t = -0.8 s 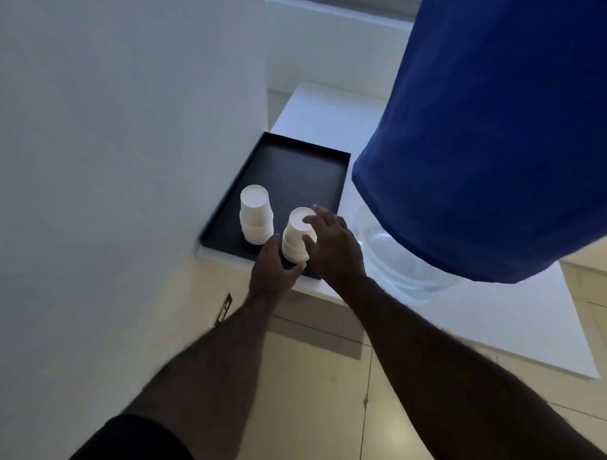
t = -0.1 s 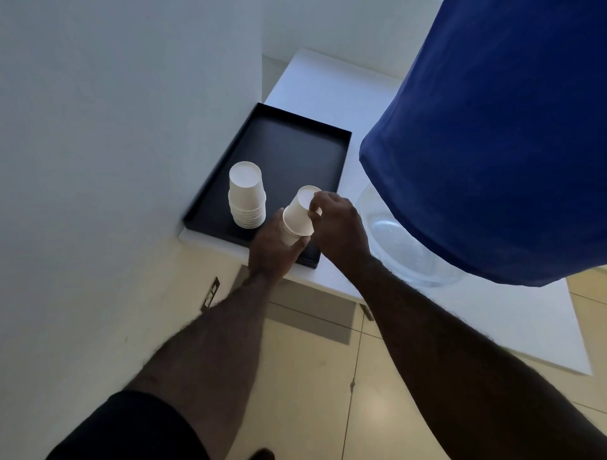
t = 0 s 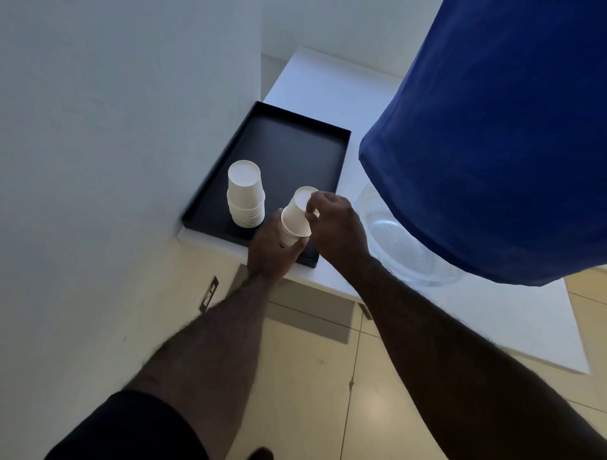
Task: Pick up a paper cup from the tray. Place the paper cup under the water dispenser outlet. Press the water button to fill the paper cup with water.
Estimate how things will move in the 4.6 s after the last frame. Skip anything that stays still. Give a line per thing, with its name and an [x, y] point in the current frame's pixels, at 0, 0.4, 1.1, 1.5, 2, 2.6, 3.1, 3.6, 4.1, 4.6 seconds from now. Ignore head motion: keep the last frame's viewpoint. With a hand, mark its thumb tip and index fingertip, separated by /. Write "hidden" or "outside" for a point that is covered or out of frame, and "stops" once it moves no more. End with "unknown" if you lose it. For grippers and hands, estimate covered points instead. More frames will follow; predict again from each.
white paper cup: [300, 212] [305, 182] [303, 242] [338, 321] [379, 338] [382, 329] stops
left hand: [309, 236]/[291, 213] [308, 239]/[276, 214] [310, 247]/[294, 214] [345, 342]/[347, 289] [395, 346]/[386, 302] [399, 336]/[391, 305] [405, 309]/[388, 303] stops
right hand: [310, 212]/[313, 211] [324, 177]/[328, 174] [316, 262]/[315, 257] [318, 328]/[341, 302] [358, 346]/[385, 329] [360, 335]/[382, 320] [359, 332]/[384, 317] stops

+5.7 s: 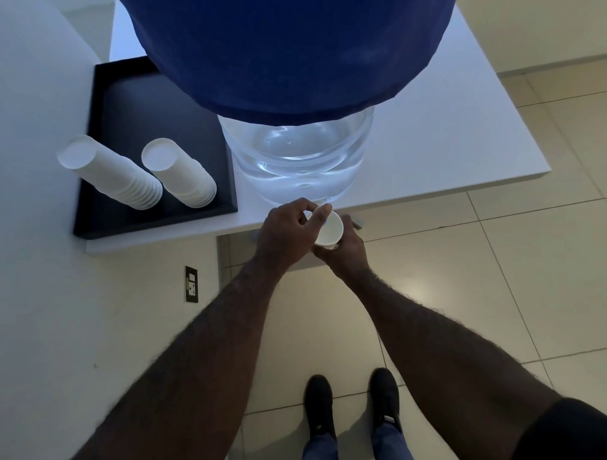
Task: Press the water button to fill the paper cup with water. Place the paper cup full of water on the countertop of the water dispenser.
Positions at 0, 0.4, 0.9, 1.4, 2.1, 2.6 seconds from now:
white paper cup: [327, 230] [328, 230] [329, 231] [324, 229] [363, 244] [405, 182]
left hand: [326, 204]/[316, 209] [327, 203]/[317, 209] [327, 206]/[317, 206] [326, 241]/[335, 216] [332, 230]/[318, 201] [330, 230]/[318, 200]
right hand: [307, 245]/[326, 220] [307, 246]/[327, 221] [305, 245]/[327, 223] [309, 242]/[326, 221] [344, 260]/[368, 232] [378, 200]/[413, 173]

